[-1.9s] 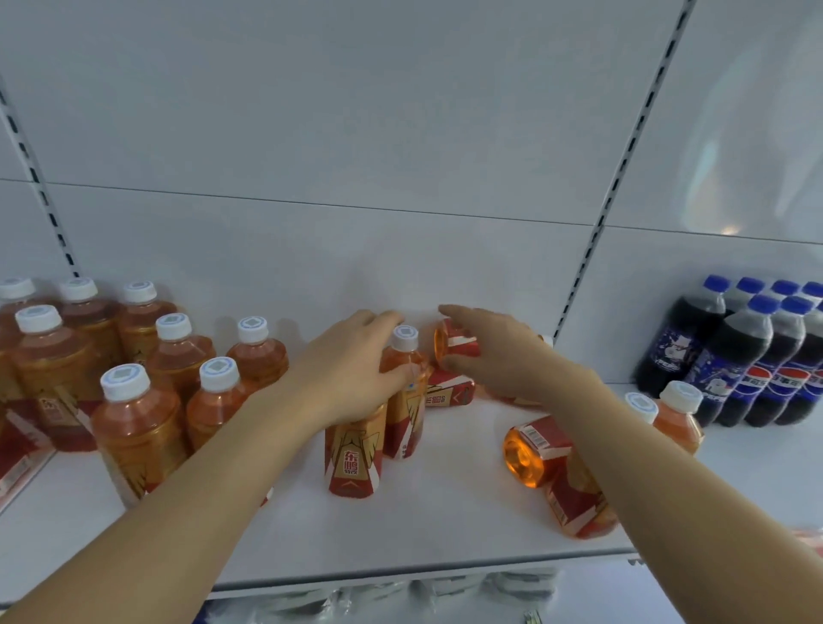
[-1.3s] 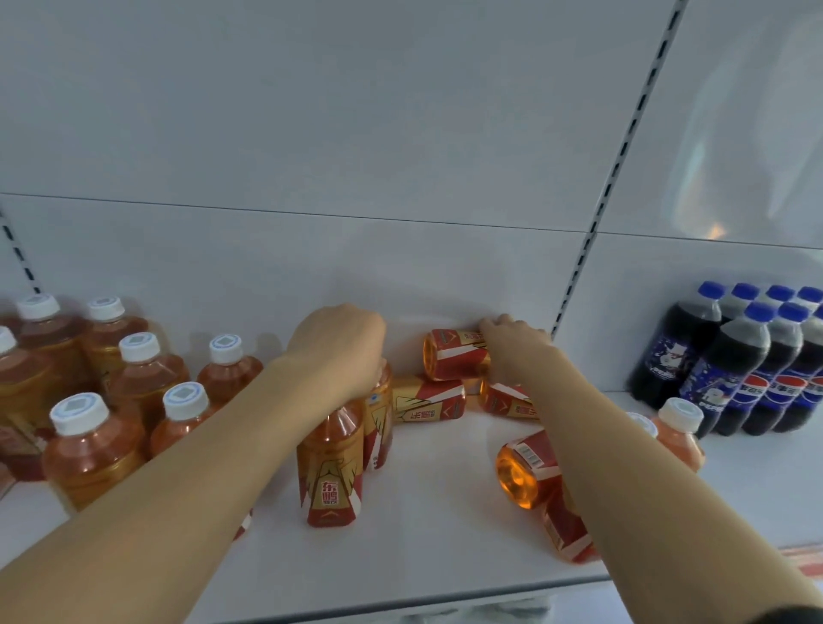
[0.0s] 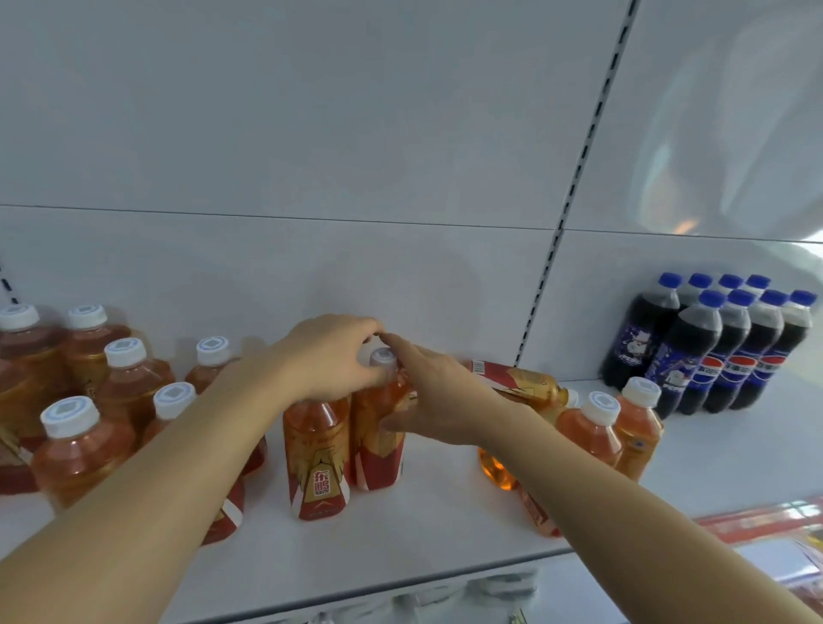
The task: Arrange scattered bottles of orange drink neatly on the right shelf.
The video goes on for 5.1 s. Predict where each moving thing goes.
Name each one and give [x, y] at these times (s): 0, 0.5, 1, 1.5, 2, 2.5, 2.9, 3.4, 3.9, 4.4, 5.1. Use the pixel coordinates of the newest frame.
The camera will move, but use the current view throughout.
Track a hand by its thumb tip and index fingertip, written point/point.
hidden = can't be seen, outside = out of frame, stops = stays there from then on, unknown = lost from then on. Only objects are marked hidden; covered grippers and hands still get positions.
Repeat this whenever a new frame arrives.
orange drink bottle with white cap: [379, 425] [394, 411] stops
orange drink bottle with white cap: [418, 391] [418, 391] [418, 391] [418, 391] [418, 391] [418, 391] [411, 391] [413, 379] [439, 339] [421, 362] [439, 346]
orange drink bottle with white cap: [517, 385] [517, 385] [517, 385] [517, 385] [517, 385] [517, 385] [517, 385] [517, 385] [517, 385] [501, 388] [500, 356]
orange drink bottle with white cap: [579, 450] [621, 484] [582, 501] [307, 517] [287, 510] stops
orange drink bottle with white cap: [634, 431] [634, 431] [598, 477] [377, 496] [365, 485] stops
left hand: [399, 369]/[390, 328] [618, 456]/[578, 362] [549, 480]/[521, 388] [313, 501]/[289, 412] [347, 467]/[291, 386] [480, 406]/[446, 349] [463, 405]/[416, 361] [457, 388]/[388, 374] [464, 342]/[418, 337] [447, 373]/[397, 355] [522, 379]/[498, 363]
right hand: [381, 424]/[380, 336] [617, 410]/[604, 350] [575, 467]/[547, 380] [357, 489]/[350, 393] [436, 440]/[444, 370] [454, 402]/[442, 341] [439, 401]/[421, 380] [444, 393]/[432, 372] [485, 370]/[470, 333] [531, 409]/[512, 380] [487, 350]/[473, 305]

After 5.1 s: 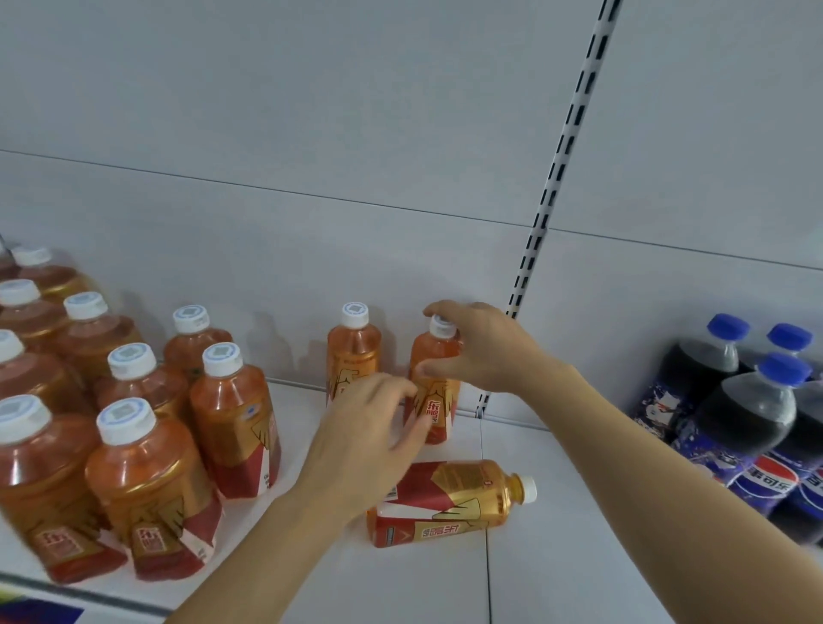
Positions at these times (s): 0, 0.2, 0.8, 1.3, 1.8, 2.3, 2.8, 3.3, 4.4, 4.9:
orange drink bottle with white cap: [435, 380] [440, 357] stops
orange drink bottle with white cap: [444, 502] [464, 493] [419, 435] [361, 435] [355, 400] stops
orange drink bottle with white cap: [24, 320] [24, 320] [24, 320] [24, 320] [24, 320] [24, 320] [24, 320] [4, 357] [91, 320] [59, 296]
left hand: [431, 416]/[418, 388] [474, 525]/[444, 475] [433, 479]/[387, 412] [370, 478]/[330, 412] [117, 537]/[111, 448] outside outside outside [23, 294]/outside [14, 281]/[32, 252]
right hand: [417, 369]/[426, 311] [430, 364]/[447, 300] [418, 433]/[438, 381] [360, 450]/[365, 362] [213, 468]/[255, 389] [4, 337]/[35, 288] [23, 297]/[41, 267] [47, 316]/[57, 298] [120, 277]/[114, 260] [82, 263]/[103, 244]

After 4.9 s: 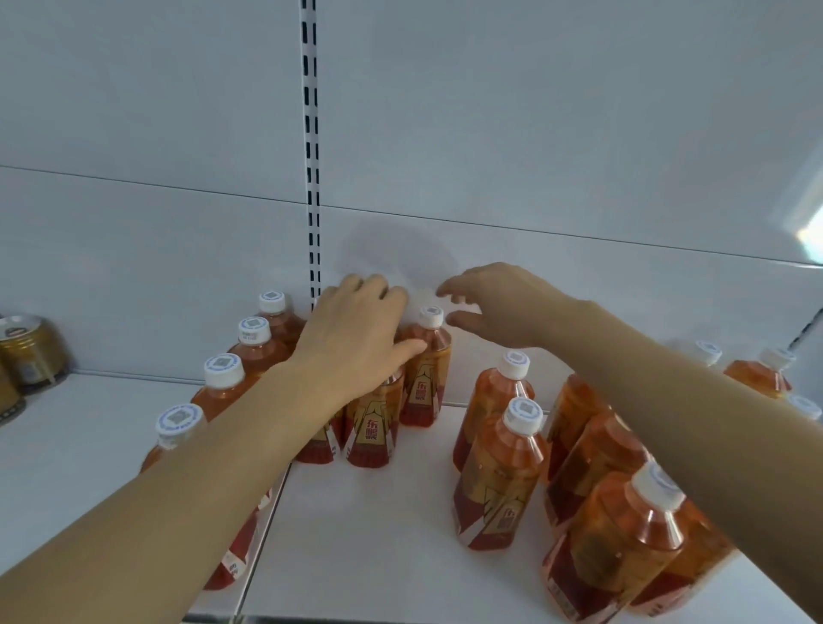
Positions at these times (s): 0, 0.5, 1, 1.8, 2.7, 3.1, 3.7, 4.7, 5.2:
orange drink bottle with white cap: [615, 547] [615, 547] [615, 547] [615, 547] [619, 556] [598, 572] [303, 528] [276, 522] [288, 533]
orange drink bottle with white cap: [688, 560] [688, 560] [688, 560] [688, 560] [702, 556] [675, 563] [384, 538] [358, 521] [365, 514]
orange drink bottle with white cap: [500, 476] [498, 481] [332, 447] [295, 452] [301, 389] stops
orange drink bottle with white cap: [492, 399] [516, 383] [432, 448] [364, 450] [373, 421] stops
left hand: [428, 343]/[403, 310] [529, 430]/[511, 415] [359, 397]/[353, 387] [315, 391]/[317, 380] [713, 526]/[642, 454] [632, 513]/[599, 495] [346, 471]/[348, 427] [315, 454]/[314, 422] [450, 444]/[446, 390]
right hand: [445, 318]/[437, 295] [508, 382]/[498, 362] [434, 400]/[465, 388] [362, 401]/[388, 388] [705, 498]/[677, 445] [660, 510]/[635, 448] [375, 475]/[392, 436] [358, 533]/[373, 409] [481, 465]/[490, 394]

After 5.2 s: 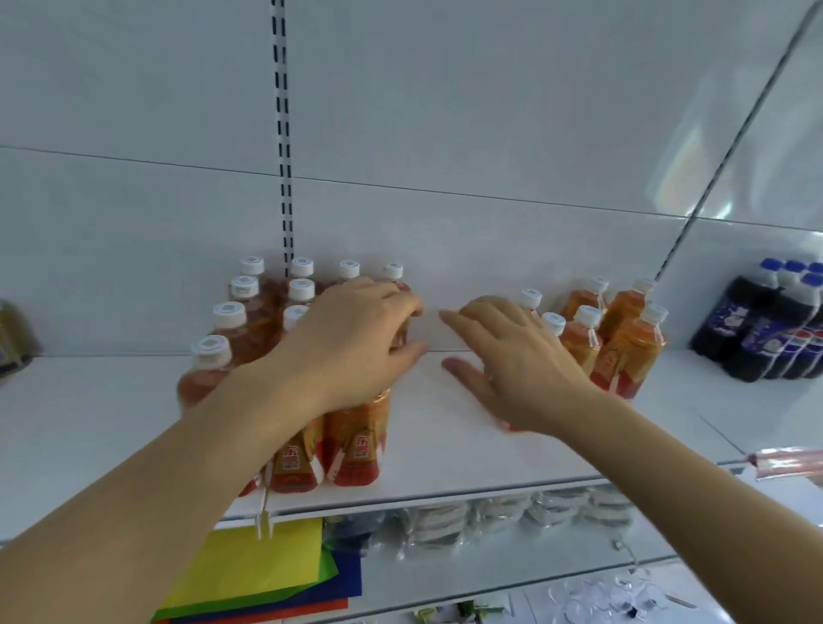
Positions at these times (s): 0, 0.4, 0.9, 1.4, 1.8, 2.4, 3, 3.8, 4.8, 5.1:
orange drink bottle with white cap: [548, 335] [548, 335] [544, 375] [454, 366] [425, 361] [418, 366] [423, 366] [428, 336] stops
orange drink bottle with white cap: [527, 306] [527, 306] [527, 313] [479, 346] [437, 342] [425, 341] [420, 318] [413, 308] stops
orange drink bottle with white cap: [580, 340] [580, 340] [580, 340] [580, 340] [580, 340] [580, 340] [580, 340] [586, 367] [493, 410] [461, 408]
orange drink bottle with white cap: [630, 354] [630, 354] [630, 354] [630, 354] [630, 354] [630, 354] [630, 354] [657, 349] [563, 386] [508, 361]
left hand: [427, 339]/[419, 308] [562, 332]/[538, 310] [548, 333]/[538, 330] [455, 332]/[448, 323] [424, 321]/[421, 312] [413, 330]/[409, 316] [415, 330]/[414, 316] [586, 329]/[591, 313] [480, 367]/[458, 345] [449, 359]/[429, 342]
right hand: [449, 358]/[449, 315] [564, 301]/[547, 278] [528, 305]/[507, 289] [482, 308]/[466, 292] [420, 300]/[432, 289] [397, 300]/[403, 292] [406, 302]/[390, 289] [631, 314]/[629, 304] [501, 344]/[488, 325] [463, 320]/[456, 301]

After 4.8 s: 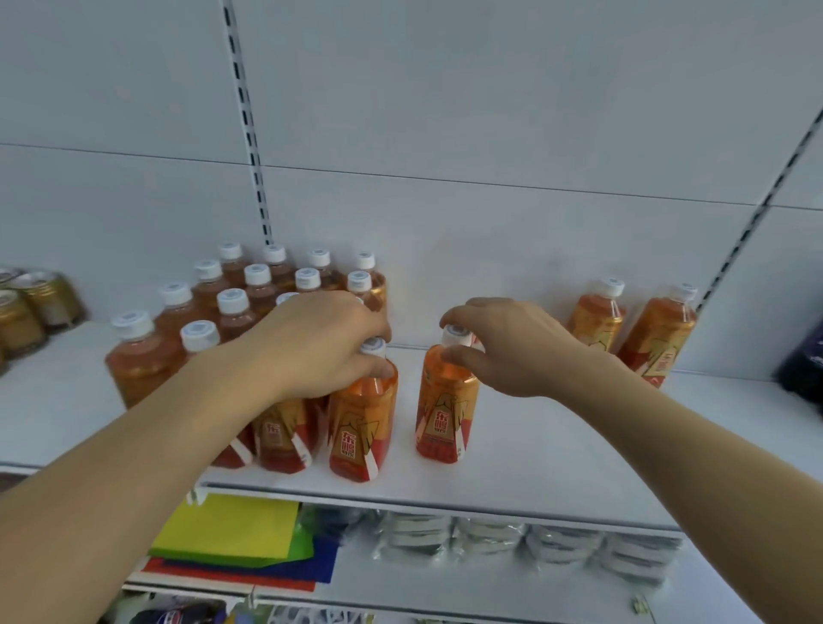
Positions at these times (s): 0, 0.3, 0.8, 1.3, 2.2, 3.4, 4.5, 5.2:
orange drink bottle with white cap: [363, 416] [341, 410] [341, 412] [340, 408] stops
orange drink bottle with white cap: [597, 319] [597, 319] [597, 319] [597, 319] [597, 319] [455, 351] [405, 305] [413, 301]
orange drink bottle with white cap: [658, 337] [658, 337] [658, 337] [658, 337] [658, 337] [544, 366] [403, 371] [403, 370]
orange drink bottle with white cap: [446, 399] [414, 365] [404, 325] [406, 316] [413, 279] stops
left hand: [397, 368]/[389, 342] [367, 355]/[358, 335] [369, 367]/[350, 351] [365, 368]/[342, 351] [604, 319]/[589, 281] [467, 310]/[458, 297] [415, 299]/[423, 288] [439, 286]/[432, 256]
right hand: [442, 346]/[441, 323] [418, 316]/[420, 296] [404, 283]/[407, 267] [407, 277]/[404, 257] [666, 303]/[666, 268] [533, 369]/[534, 295] [400, 383]/[424, 299] [421, 398]/[440, 348]

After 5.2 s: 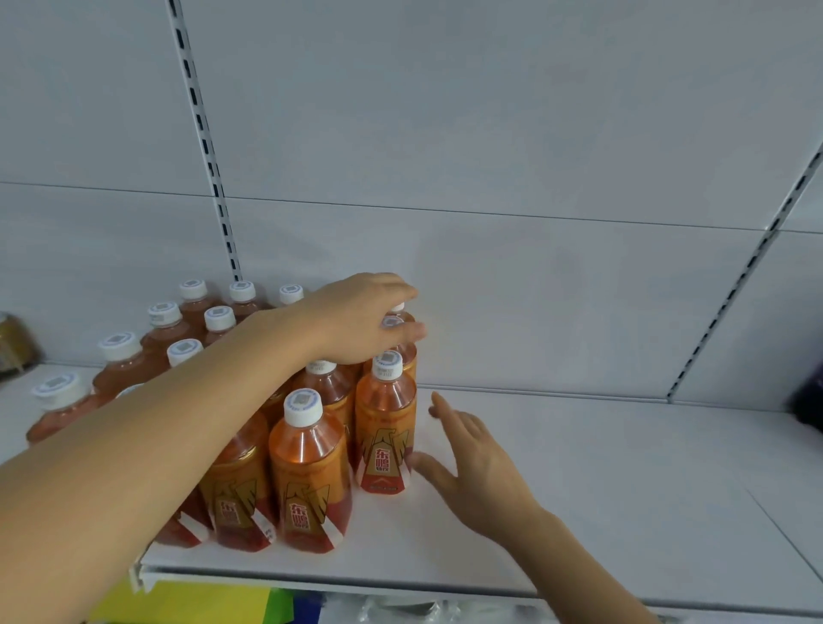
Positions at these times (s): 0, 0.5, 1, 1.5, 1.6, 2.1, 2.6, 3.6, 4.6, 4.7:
left hand: [424, 328]/[416, 292] [420, 343]/[415, 312] [415, 340]/[411, 310] [412, 336]/[409, 305] [412, 341]/[408, 310] [393, 321]/[384, 304] [249, 495]/[272, 346] [241, 476]/[267, 361] [151, 484]/[178, 333] [115, 480]/[139, 321]
right hand: [407, 456]/[428, 392] [405, 461]/[411, 391] [398, 455]/[402, 353] [405, 457]/[411, 366] [405, 456]/[411, 376] [412, 433]/[422, 359] [312, 502]/[329, 365] [322, 504]/[323, 379] [199, 503]/[242, 360] [170, 497]/[219, 355]

